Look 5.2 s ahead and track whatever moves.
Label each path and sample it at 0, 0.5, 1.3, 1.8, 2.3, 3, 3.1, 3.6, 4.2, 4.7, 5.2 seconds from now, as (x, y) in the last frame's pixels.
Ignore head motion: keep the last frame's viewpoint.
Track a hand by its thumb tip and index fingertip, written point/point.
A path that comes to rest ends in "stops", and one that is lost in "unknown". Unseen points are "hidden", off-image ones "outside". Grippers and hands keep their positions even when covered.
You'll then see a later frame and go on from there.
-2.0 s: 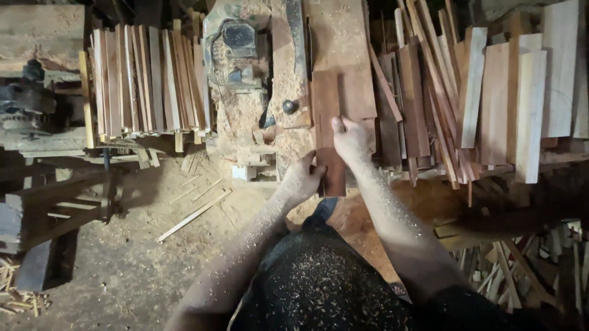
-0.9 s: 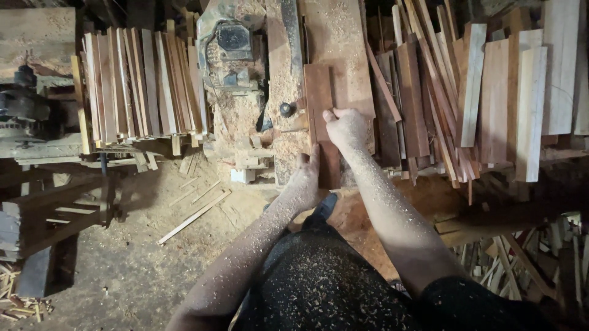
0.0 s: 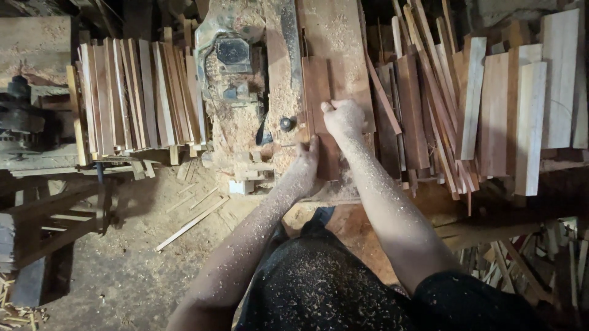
reddish-brown wooden board with one pale face: (319, 120) (321, 105) (320, 104) (358, 132) (377, 120) (322, 148) (322, 147) (320, 140) (319, 131) (318, 121) (317, 110)
narrow brown wooden strip: hidden hidden hidden (344, 130) (364, 122) (358, 115) stops
left hand: (327, 180)/(316, 134) (323, 168)/(316, 122) (322, 160)/(316, 125) (350, 171)/(341, 143) (379, 156)/(360, 132) (319, 173)/(314, 165) (320, 175)/(313, 166) (320, 171)/(313, 159) (327, 177)/(310, 146) (320, 192)/(315, 151) (319, 171)/(316, 140)
right hand: (321, 104)/(330, 102) (316, 117)/(330, 113) (314, 119)/(327, 119) (359, 132)/(369, 124) (376, 120)/(386, 113) (309, 149)/(328, 141) (308, 149)/(327, 143) (306, 142)/(326, 141) (304, 132)/(324, 135) (304, 123)/(324, 125) (303, 111)/(322, 114)

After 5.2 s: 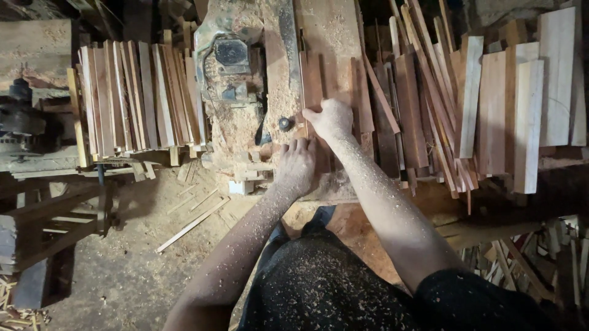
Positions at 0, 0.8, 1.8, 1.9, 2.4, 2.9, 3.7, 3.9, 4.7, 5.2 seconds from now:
reddish-brown wooden board with one pale face: (314, 109) (313, 91) (315, 96) (316, 118) (322, 161) (321, 143) (316, 142) (316, 137) (313, 115) (312, 103)
left hand: (316, 170)/(313, 139) (319, 155)/(309, 129) (313, 156)/(308, 138) (322, 181)/(313, 159) (312, 173)/(316, 183) (325, 189)/(322, 181) (325, 203)/(309, 162) (322, 197)/(308, 160) (315, 178)/(304, 136) (313, 161)/(309, 136)
right hand: (300, 111)/(320, 114) (301, 108)/(321, 107) (300, 114)/(319, 114) (301, 138)/(322, 137) (337, 158)/(324, 139) (316, 129)/(317, 133) (316, 127)/(320, 124) (316, 124)/(319, 121) (313, 101)/(316, 98) (311, 117)/(314, 113)

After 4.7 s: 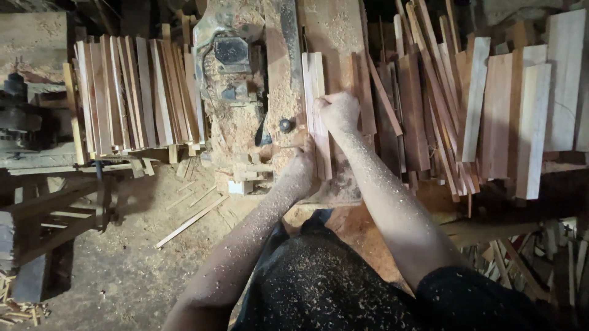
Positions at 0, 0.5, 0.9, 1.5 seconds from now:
reddish-brown wooden board with one pale face: (317, 116) (316, 103) (315, 90) (319, 140)
left hand: (317, 180)/(307, 137) (315, 162)/(312, 136) (321, 151)/(308, 110) (336, 191)/(318, 165)
right hand: (316, 101)/(319, 98) (314, 118)/(317, 113) (312, 105)/(316, 101) (311, 160)/(326, 159)

